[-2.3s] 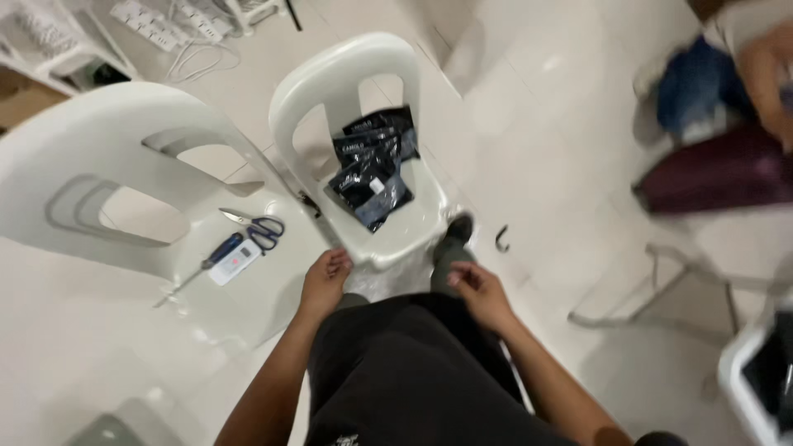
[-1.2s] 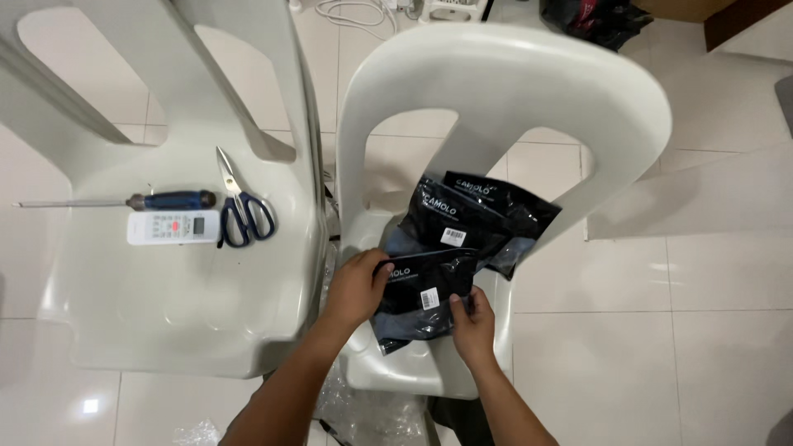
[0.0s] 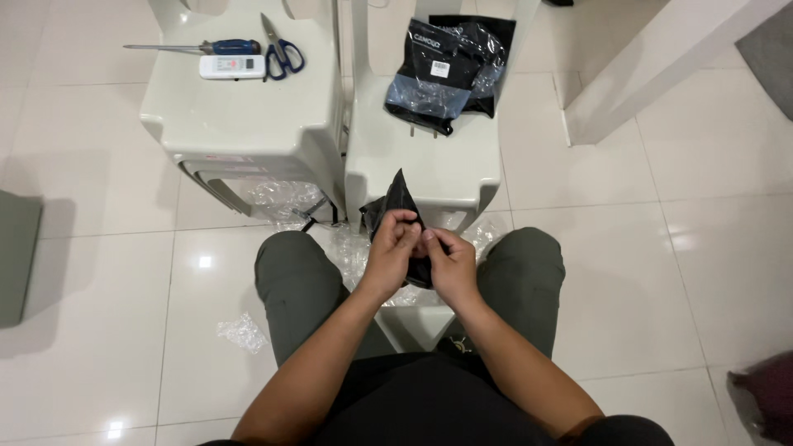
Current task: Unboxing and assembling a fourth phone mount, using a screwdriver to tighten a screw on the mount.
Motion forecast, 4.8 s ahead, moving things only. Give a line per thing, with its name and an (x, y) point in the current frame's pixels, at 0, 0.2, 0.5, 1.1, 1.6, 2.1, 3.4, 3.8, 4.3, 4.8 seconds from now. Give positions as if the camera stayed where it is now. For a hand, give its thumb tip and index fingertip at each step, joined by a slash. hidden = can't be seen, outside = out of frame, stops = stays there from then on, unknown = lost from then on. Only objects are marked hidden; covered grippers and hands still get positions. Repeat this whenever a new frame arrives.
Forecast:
black and blue Camolo pouch: (399, 217) (406, 204) (413, 196) (431, 140) (430, 183) (415, 235) (397, 223) (404, 239) (397, 227) (396, 232)
small clear plastic bag: hidden hidden hidden hidden hidden hidden (445, 177) (435, 153) (414, 163) (414, 163)
black rectangular phone clamp: hidden hidden hidden hidden hidden hidden (427, 180) (433, 154) (420, 154) (420, 154)
left hand: (415, 228)/(415, 218) (426, 221)/(416, 216) (428, 215)/(422, 207) (402, 165)/(409, 151) (408, 198)/(421, 163) (402, 256)/(411, 208) (380, 235)/(375, 208) (384, 247)/(385, 221) (379, 236)/(379, 210) (384, 253)/(388, 213)
right hand: (426, 230)/(419, 230) (426, 238)/(421, 228) (430, 228)/(428, 219) (482, 148)/(475, 148) (457, 176)/(453, 175) (427, 247)/(421, 236) (474, 169)/(473, 173) (446, 152)/(444, 152) (425, 186)/(421, 176) (404, 250)/(407, 246)

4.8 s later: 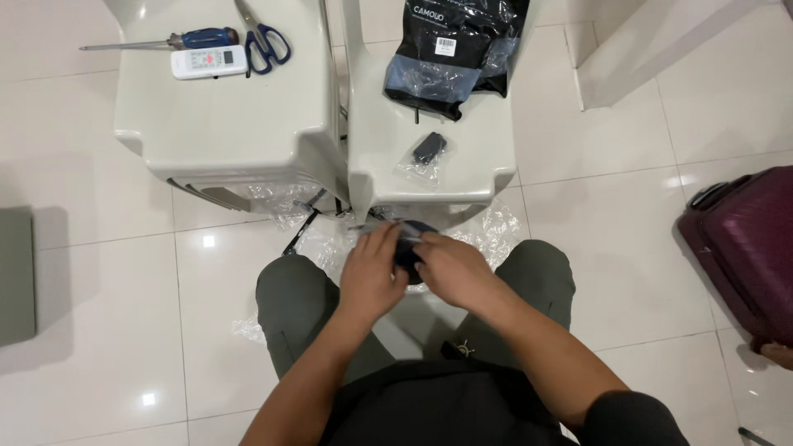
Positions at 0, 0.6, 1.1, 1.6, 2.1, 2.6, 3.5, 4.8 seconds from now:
black and blue Camolo pouch: (409, 245) (405, 243) (391, 215) (353, 101) (353, 40) (352, 49) stops
larger clear zip bag: hidden (480, 128) (453, 137) (453, 137) (453, 137) (454, 156) (432, 269) (427, 242)
black chunky mount base: hidden (480, 126) (452, 129) (452, 129) (452, 129) (461, 147) (425, 297) (418, 240)
left hand: (398, 271)/(400, 228) (391, 257)/(380, 224) (343, 199)/(344, 179) (309, 121)/(286, 113) (330, 68)/(308, 61) (429, 176)/(425, 153) (434, 269)/(434, 269) (391, 245)/(393, 241)
right hand: (419, 267)/(422, 260) (475, 157)/(478, 140) (435, 219)/(430, 208) (474, 172)/(478, 161) (462, 159)/(476, 139) (457, 161)/(450, 146) (423, 290)/(442, 243) (454, 278)/(442, 229)

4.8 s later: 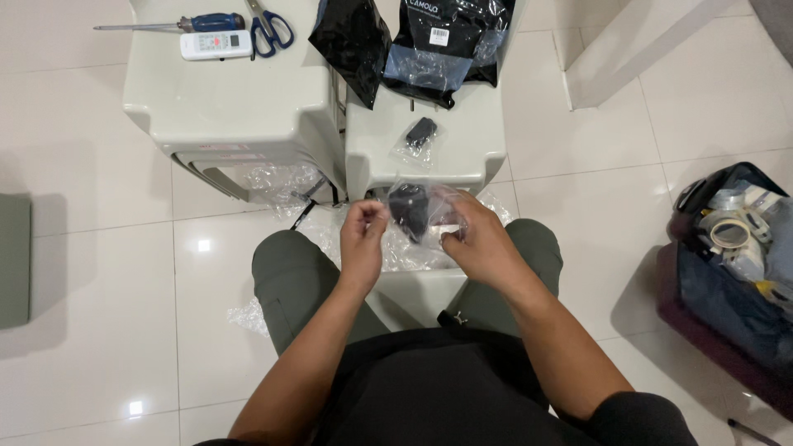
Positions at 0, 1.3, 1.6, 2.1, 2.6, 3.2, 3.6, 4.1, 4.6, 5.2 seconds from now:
larger clear zip bag: (419, 213) (432, 216) (419, 210) (420, 208) (386, 184) (388, 172) (398, 162) (410, 171) (411, 174) (377, 172)
black chunky mount base: (410, 208) (435, 214) (429, 210) (442, 208) (457, 182) (442, 156) (443, 143) stops
small black screw knob: hidden hidden hidden hidden (378, 206) (377, 189) (387, 178) (397, 173) (441, 198) (450, 192)
left hand: (385, 211)/(386, 208) (393, 201)/(410, 214) (367, 188)/(380, 210) (410, 218)/(406, 202) (372, 192)/(371, 192) (369, 178)/(369, 179) (379, 165)/(379, 162) (383, 152)/(382, 145) (396, 166)/(389, 126) (342, 178)/(341, 180)
right hand: (444, 238)/(433, 193) (424, 230)/(430, 208) (419, 220)/(424, 214) (438, 215)/(444, 211) (454, 177)/(454, 180) (452, 164)/(447, 135) (453, 144)/(448, 130) (447, 158)/(439, 153) (440, 172)/(430, 167) (455, 165)/(440, 158)

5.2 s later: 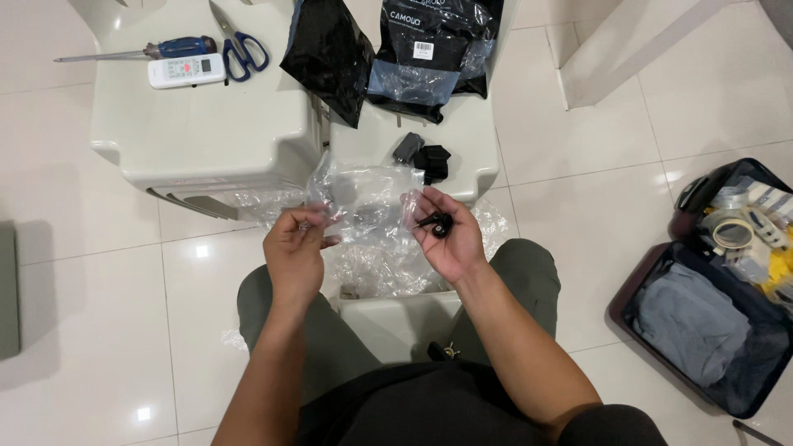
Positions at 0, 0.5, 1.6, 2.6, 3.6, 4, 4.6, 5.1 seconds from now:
small clear plastic bag: (404, 156) (404, 156) (404, 156) (404, 156) (392, 159) (390, 159) (403, 185) (408, 264)
black rectangular phone clamp: (408, 147) (408, 147) (408, 147) (408, 147) (392, 151) (390, 151) (387, 187) (406, 267)
larger clear zip bag: (362, 204) (334, 208) (336, 256) hidden hidden hidden hidden hidden
small black screw knob: (439, 224) (426, 221) (442, 247) (452, 199) (452, 149) (436, 166) (427, 156) (427, 156)
left hand: (321, 221)/(319, 225) (298, 226)/(294, 214) (346, 252)/(342, 246) (381, 188)/(376, 173) (381, 190)/(383, 176) (378, 178)/(381, 173) (378, 177)/(379, 176) (402, 253)/(387, 241)
right hand: (443, 196)/(428, 189) (428, 216)/(421, 192) (431, 241)/(431, 221) (442, 207)/(447, 181) (454, 159)/(450, 136) (430, 176)/(441, 146) (439, 185)/(438, 166) (418, 265)/(419, 264)

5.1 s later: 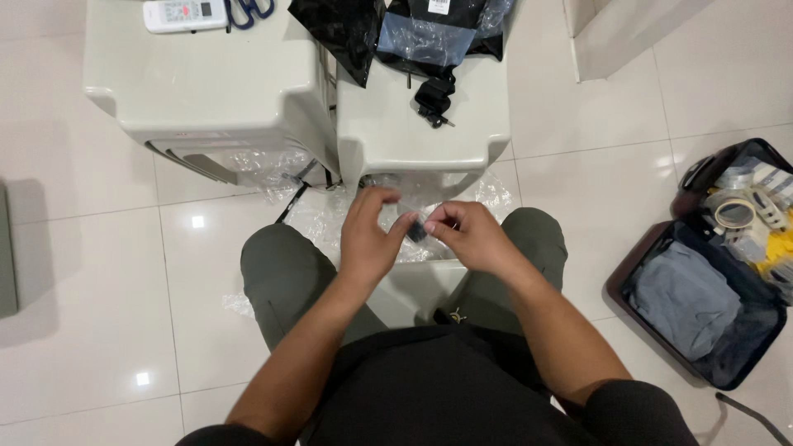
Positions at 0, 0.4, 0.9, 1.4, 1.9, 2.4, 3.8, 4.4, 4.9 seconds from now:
small clear plastic bag: (419, 227) (421, 257) (428, 250) (424, 228) (431, 227) (422, 220) (370, 202) hidden hidden
black rectangular phone clamp: (416, 229) (418, 230) (421, 232) (424, 234) (419, 229) (411, 222) (416, 126) (413, 112) (413, 112)
left hand: (414, 213)/(399, 201) (416, 244)/(420, 255) (423, 244)/(423, 259) (416, 238)/(416, 250) (367, 204)/(374, 200) (385, 193)/(405, 191) (365, 196)/(368, 191) (388, 214)/(391, 210) (385, 215)/(380, 208)
right hand: (429, 228)/(429, 227) (413, 261)/(423, 257) (429, 250)/(433, 252) (445, 240)/(425, 230) (447, 243)/(435, 207) (430, 231)/(432, 218) (433, 133)/(435, 131) (431, 155)/(432, 149) (436, 209)/(435, 201)

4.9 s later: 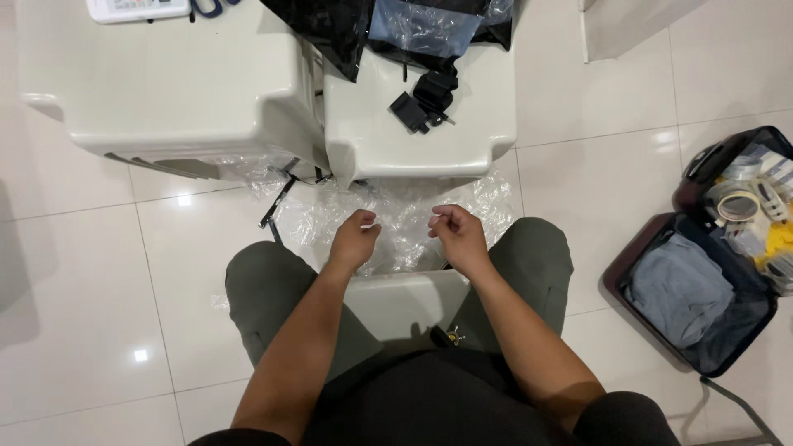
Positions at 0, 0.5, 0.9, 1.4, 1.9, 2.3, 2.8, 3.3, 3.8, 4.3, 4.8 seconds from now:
black rectangular phone clamp: (409, 111) (409, 111) (409, 111) (409, 111) (405, 107) (397, 131) (401, 258) (412, 367) (413, 377) (415, 400) (419, 393)
small black screw knob: (436, 119) (436, 119) (436, 119) (435, 123) (435, 128) (437, 143) (447, 244) (460, 329) (451, 348) (464, 374) (451, 378)
left hand: (378, 226)/(373, 217) (368, 239)/(369, 230) (369, 215)/(369, 205) (381, 177)/(386, 168) (419, 131)/(413, 117) (393, 150)/(395, 144) (419, 274)/(384, 265) (432, 397)/(425, 336) (448, 408)/(432, 350) (450, 431)/(431, 379) (444, 407)/(436, 372)
right hand: (433, 222)/(432, 212) (420, 233)/(419, 222) (426, 225)/(424, 216) (438, 131)/(440, 125) (435, 136)/(442, 127) (441, 148)/(444, 135) (456, 252)/(459, 227) (462, 353)/(464, 330) (452, 374)/(455, 354) (464, 401)/(465, 380) (454, 406)/(453, 387)

